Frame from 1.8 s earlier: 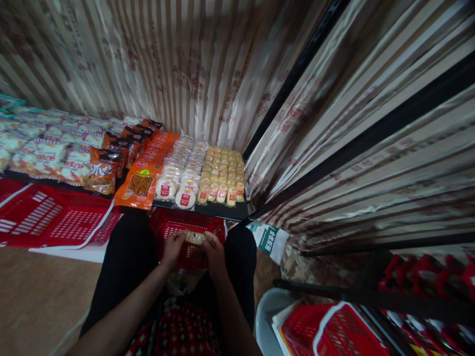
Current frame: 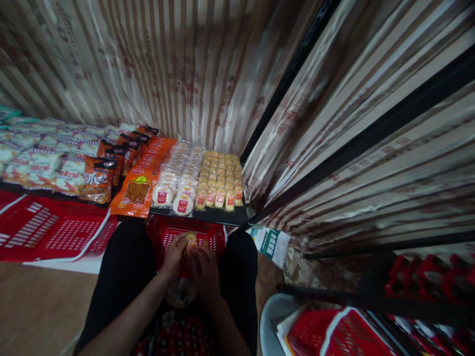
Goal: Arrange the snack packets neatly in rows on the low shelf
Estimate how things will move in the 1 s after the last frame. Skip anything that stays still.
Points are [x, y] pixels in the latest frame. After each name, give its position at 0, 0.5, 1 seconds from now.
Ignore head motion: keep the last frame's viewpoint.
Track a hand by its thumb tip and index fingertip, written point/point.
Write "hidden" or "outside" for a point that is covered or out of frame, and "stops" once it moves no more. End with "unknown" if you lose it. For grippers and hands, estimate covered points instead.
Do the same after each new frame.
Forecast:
small yellow snack packet with red label: [191, 240] [201, 238] [209, 224]
left hand: [190, 239]/[187, 236] [200, 235]/[197, 230] [202, 231]/[204, 227]
right hand: [196, 259]/[191, 250] [204, 247]/[204, 238] [212, 230]/[213, 223]

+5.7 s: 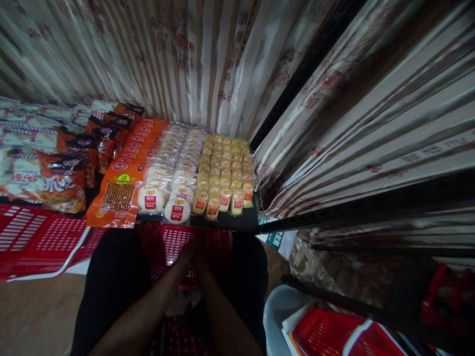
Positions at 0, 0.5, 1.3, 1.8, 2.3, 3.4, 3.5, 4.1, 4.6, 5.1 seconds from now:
small yellow snack packet with red label: hidden hidden [201, 238] [204, 238] [201, 242] [210, 242] [211, 241] [217, 239] [229, 221] [228, 208]
left hand: [198, 243]/[197, 247] [195, 247]/[194, 246] [197, 257]/[194, 248] [199, 261]/[199, 249] [197, 261]/[197, 250] [206, 260]/[204, 242] [209, 260]/[206, 243] [213, 250]/[215, 238] [219, 241]/[226, 232] [212, 236]/[221, 224]

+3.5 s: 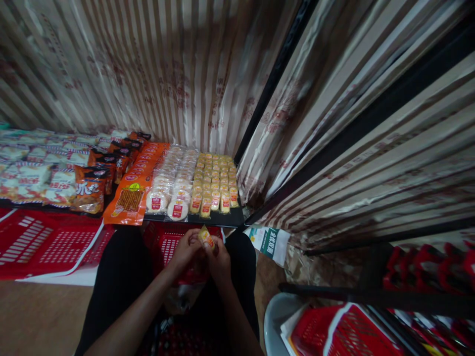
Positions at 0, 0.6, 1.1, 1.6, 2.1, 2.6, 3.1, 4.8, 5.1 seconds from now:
small yellow snack packet with red label: [206, 238] [212, 237] [222, 221] [220, 209] stops
left hand: [204, 242]/[202, 233] [207, 236]/[208, 228] [212, 229]/[217, 222] [206, 226]/[213, 217] [205, 222]/[211, 214] [205, 220]/[210, 213] [204, 224]/[211, 217] unknown
right hand: [207, 244]/[208, 238] [208, 243]/[214, 238] [218, 224]/[224, 220] [217, 214]/[223, 209] [216, 213]/[222, 207] [219, 215]/[221, 210] [218, 217]/[221, 210] unknown

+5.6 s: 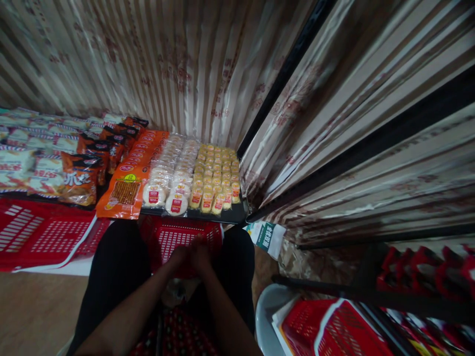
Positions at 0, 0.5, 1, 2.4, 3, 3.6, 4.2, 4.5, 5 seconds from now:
small yellow snack packet with red label: hidden [187, 242] [185, 244] [184, 247] [190, 241] [211, 231] [233, 218] [238, 210] [239, 204]

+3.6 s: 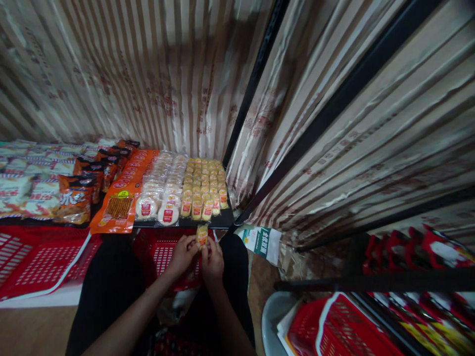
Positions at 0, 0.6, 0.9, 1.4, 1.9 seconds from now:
small yellow snack packet with red label: [202, 236] [221, 221] [225, 213] [226, 208] [226, 203]
left hand: [199, 244]/[201, 240] [216, 228]/[217, 225] [220, 221]/[223, 217] unknown
right hand: [207, 246]/[206, 237] [220, 235]/[219, 231] [220, 231]/[222, 222] unknown

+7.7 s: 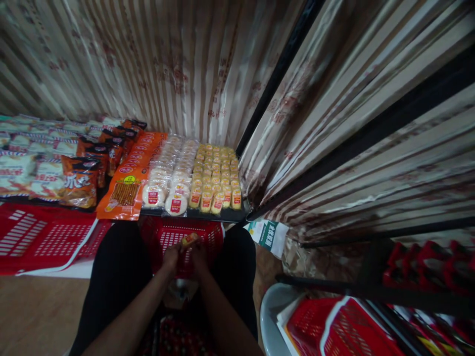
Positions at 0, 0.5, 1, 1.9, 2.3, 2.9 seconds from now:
small yellow snack packet with red label: [190, 239] [196, 240] [198, 241] [202, 240] [209, 236] [226, 223]
left hand: [183, 244]/[184, 245] [188, 246]/[190, 250] [188, 248]/[191, 245] [194, 248]/[196, 243] [202, 245]/[205, 241] [215, 229]/[221, 226]

